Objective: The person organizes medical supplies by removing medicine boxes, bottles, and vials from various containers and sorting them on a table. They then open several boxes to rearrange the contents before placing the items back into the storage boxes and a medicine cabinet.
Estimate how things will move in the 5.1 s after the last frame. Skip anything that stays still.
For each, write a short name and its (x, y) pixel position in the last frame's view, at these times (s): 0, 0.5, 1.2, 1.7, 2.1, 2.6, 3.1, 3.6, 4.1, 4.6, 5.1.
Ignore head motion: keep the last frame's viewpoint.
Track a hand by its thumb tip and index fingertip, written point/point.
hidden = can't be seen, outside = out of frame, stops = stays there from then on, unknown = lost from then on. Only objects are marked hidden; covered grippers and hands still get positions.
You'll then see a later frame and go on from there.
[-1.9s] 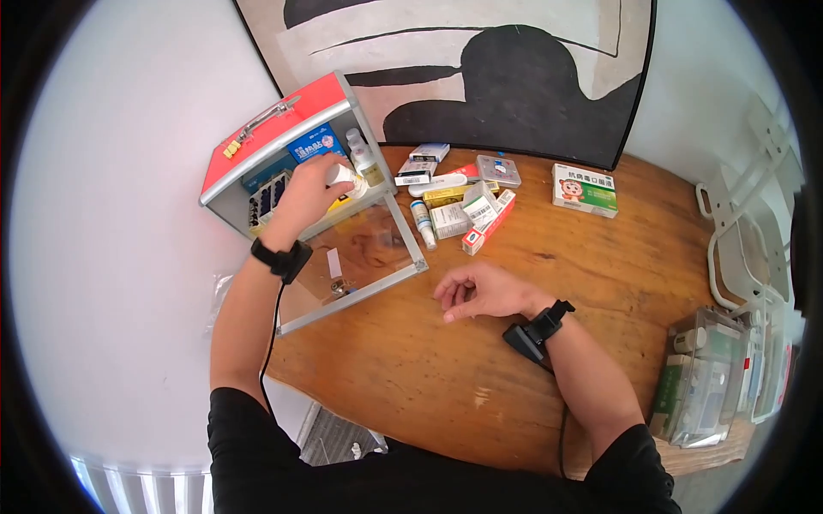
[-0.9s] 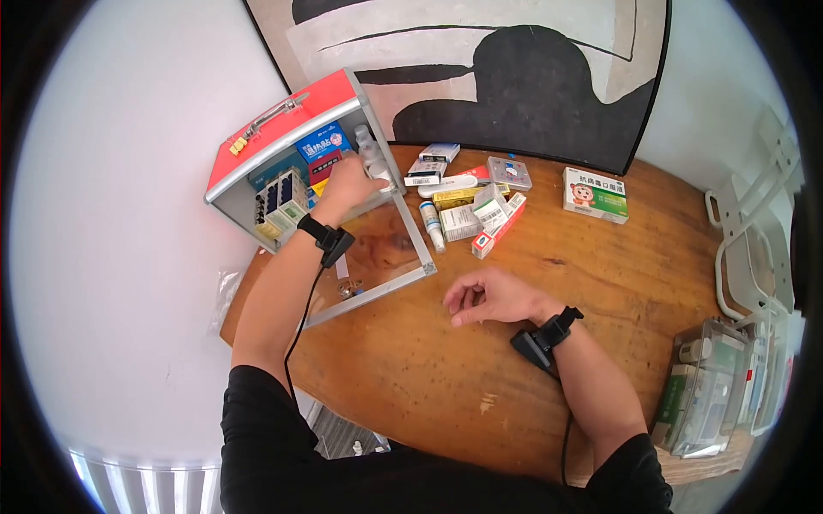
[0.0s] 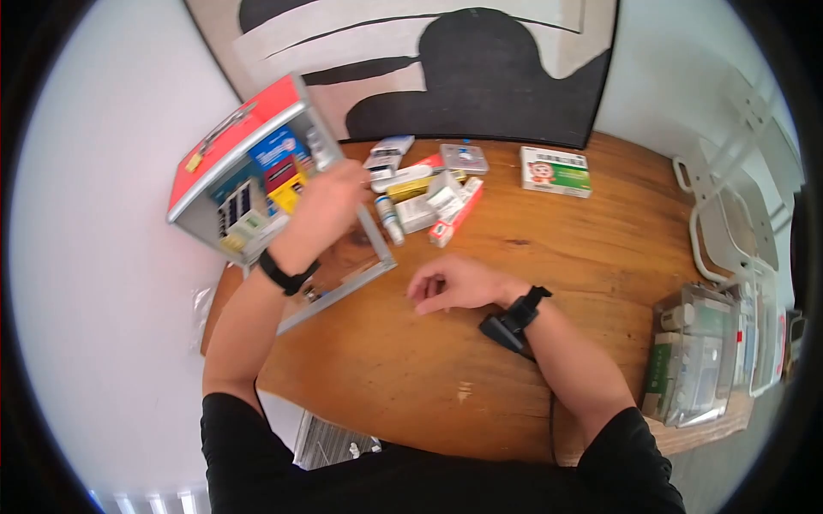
slim white bottle with blue label: (390, 218) (354, 198) (314, 175) (314, 172) (312, 170) (310, 168) stops
small white box with green marking: (446, 195) (446, 195) (446, 195) (446, 195) (446, 195) (498, 170) (490, 151) (343, 368) (260, 197) (264, 187) hidden
left hand: (361, 196)/(366, 182) (399, 234)/(396, 230) (311, 166)/(304, 153) (304, 154)/(304, 146) (303, 176)/(305, 158) (405, 419)/(383, 410) (406, 409)/(382, 402) (352, 390)/(317, 357) (265, 213)/(256, 188) (263, 201)/(257, 179) (282, 194)/(273, 176)
right hand: (417, 314)/(412, 299) (418, 313)/(414, 301) (418, 314)/(412, 300) (418, 313)/(414, 300) (420, 311)/(412, 298) (485, 172)/(491, 154) (493, 157)/(500, 130) (331, 384)/(322, 334) (356, 326)/(360, 279) (371, 308)/(376, 274) (379, 302)/(386, 279)

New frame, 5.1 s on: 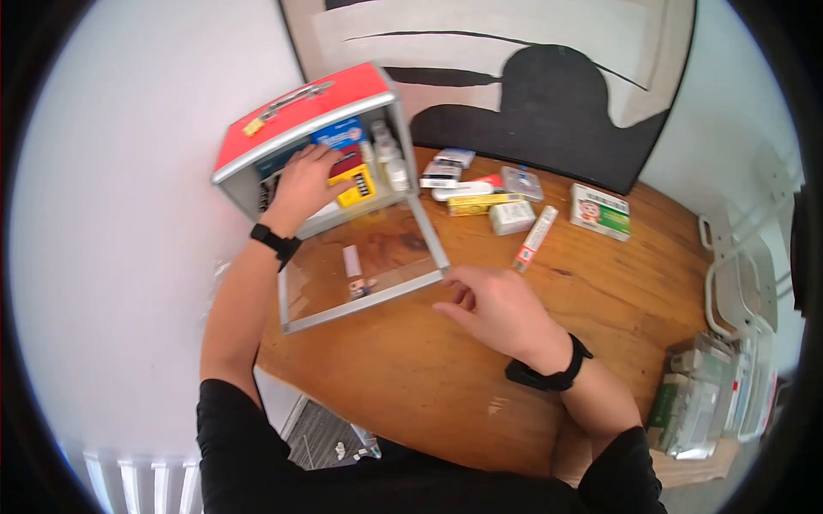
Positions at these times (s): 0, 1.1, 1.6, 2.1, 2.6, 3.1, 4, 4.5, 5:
small white box with printed text: (512, 217) (462, 238) (314, 194) (315, 182) stops
green and white box with cartoon face: (601, 212) (601, 212) (601, 212) (601, 212) (598, 211) (440, 273) (309, 204) stops
left hand: (343, 181)/(337, 161) (404, 297)/(400, 250) (319, 213)/(313, 184) (316, 194)/(312, 163) (294, 236)/(284, 219) (420, 314)/(398, 245) (279, 216)/(274, 205) (291, 215)/(286, 204) (286, 212)/(284, 196)
right hand: (443, 308)/(452, 286) (466, 262)/(481, 226) (447, 303)/(451, 260) (507, 270)/(512, 255) (597, 237)/(600, 190) (462, 301)/(451, 233) (426, 335)/(416, 271) (427, 339)/(416, 287) (433, 341)/(420, 292)

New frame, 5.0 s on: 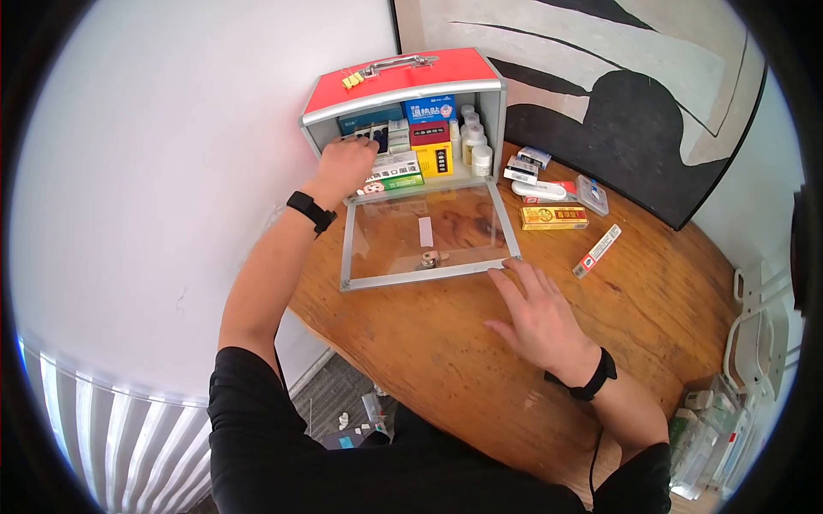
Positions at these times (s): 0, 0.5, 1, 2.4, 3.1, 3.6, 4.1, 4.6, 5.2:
green and white box with cartoon face: (390, 172) (392, 178) (392, 174) (390, 171) (389, 179) (400, 178) (458, 172) stops
small clear plastic case: (592, 194) (592, 194) (592, 194) (592, 194) (592, 194) (592, 194) (592, 194) (601, 199) (518, 285)
long red and white ointment box: (597, 251) (597, 251) (597, 251) (597, 251) (597, 251) (597, 251) (601, 253) (605, 263) (627, 259)
left hand: (364, 172)/(365, 155) (394, 159)/(413, 147) (360, 181)/(364, 158) (353, 159)/(355, 155) (355, 165)/(356, 165) (362, 167)/(359, 169) (529, 202)/(530, 187) (585, 207)/(589, 184) (502, 285)/(504, 259)

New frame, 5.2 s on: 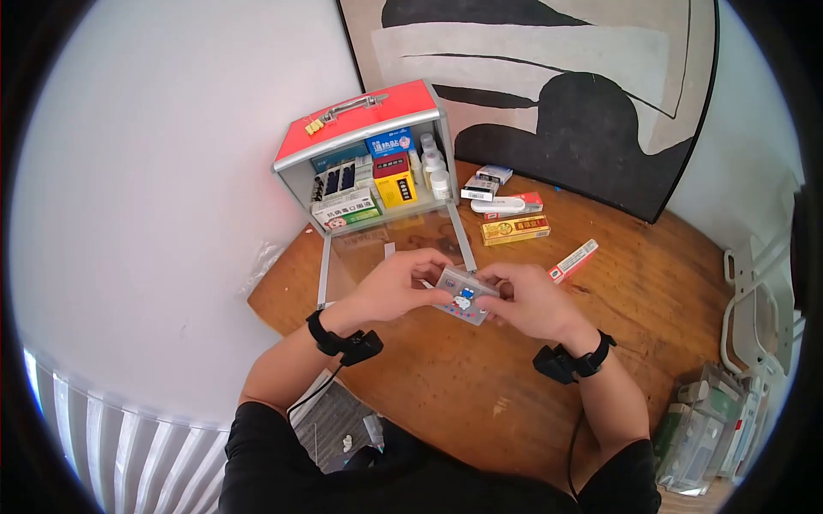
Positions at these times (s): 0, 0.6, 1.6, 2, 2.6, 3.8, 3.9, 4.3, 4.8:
small clear plastic case: (464, 296) (393, 192) (390, 196) stops
blue and white medicine box: (494, 173) (494, 173) (494, 173) (504, 172) (477, 270) (416, 191) stops
left hand: (449, 296)/(452, 273) (386, 198)/(384, 180) (406, 191)/(408, 184) (516, 181)/(494, 171) (463, 297)/(473, 248) (408, 181)/(410, 172) (408, 180)/(409, 173) (415, 187)/(409, 178) (415, 183)/(408, 174)
right hand: (482, 303)/(478, 287) (478, 295)/(481, 271) (480, 303)/(487, 282) (490, 301)/(495, 282) (508, 248)/(507, 239) (487, 284)/(495, 254) (487, 286)/(493, 256) (485, 289)/(491, 259) (482, 293)/(490, 261)

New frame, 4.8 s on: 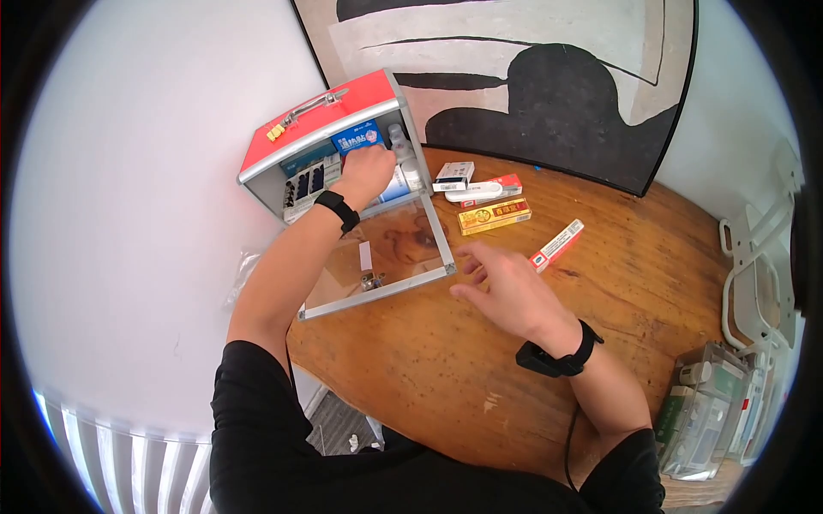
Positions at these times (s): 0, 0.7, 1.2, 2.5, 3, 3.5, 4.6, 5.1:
white and navy box with handwriting: (453, 176) (460, 173) (463, 241) (311, 160) (311, 175) (324, 172) (304, 173) (304, 173)
long red and white ointment box: (556, 245) (556, 245) (556, 245) (556, 245) (556, 245) (550, 250) (455, 251) (308, 166)
left hand: (386, 177)/(378, 169) (441, 184)/(444, 176) (421, 277)/(436, 241) (307, 184)/(294, 149) (290, 188)/(292, 182) (302, 183)/(324, 160) (466, 271)/(459, 254) (296, 180)/(291, 164)
right hand: (456, 289)/(463, 254) (459, 292)/(464, 263) (489, 225)/(489, 214) (450, 282)/(455, 256) (459, 276)/(465, 249) (564, 246)/(552, 226) (490, 252)/(476, 233) (477, 257)/(476, 226)

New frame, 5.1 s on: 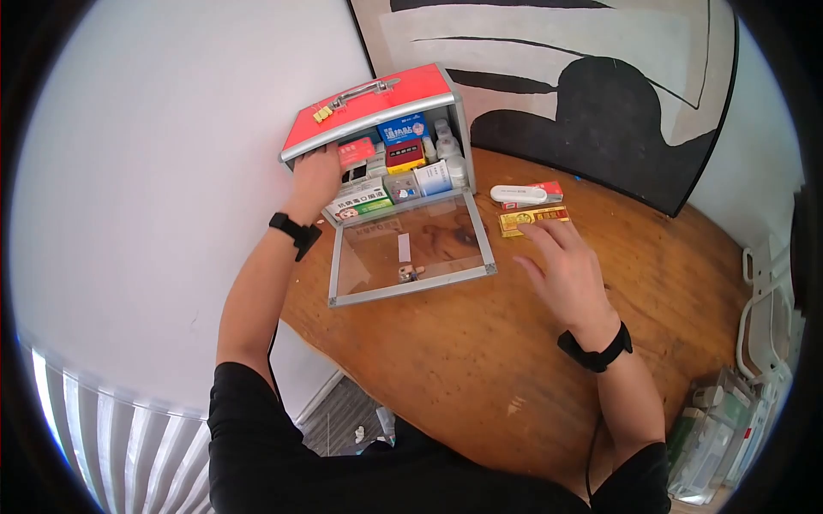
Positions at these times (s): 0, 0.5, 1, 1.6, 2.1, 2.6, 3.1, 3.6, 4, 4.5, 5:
white thermometer with gray tip: (518, 194) (518, 194) (518, 194) (530, 199) (497, 259) (532, 294) stops
short red and white ointment box: (543, 194) (543, 194) (543, 194) (543, 194) (543, 194) (547, 193) (566, 207) (397, 177) (359, 171) (355, 173) (357, 146)
gold and red ointment box: (534, 221) (534, 221) (534, 221) (534, 221) (534, 221) (540, 220) (560, 237) (506, 259) (508, 257) (504, 261) (502, 263)
left hand: (339, 165)/(334, 148) (339, 117)/(332, 110) (445, 198)/(447, 191) (514, 210)/(520, 189) (481, 278)/(491, 251) (532, 241)/(532, 199) (540, 261)/(548, 198) (394, 204)/(384, 175) (348, 183)/(346, 167) (340, 183)/(333, 173) (338, 146)/(336, 130)
right hand: (523, 259)/(525, 228) (525, 262)/(527, 233) (559, 269)/(565, 269) (567, 245)/(576, 240) (535, 245)/(536, 237) (586, 219)/(587, 211) (571, 212)/(576, 204) (540, 230)/(540, 221) (542, 230)/(542, 224) (537, 232)/(535, 228) (535, 236)/(533, 231)

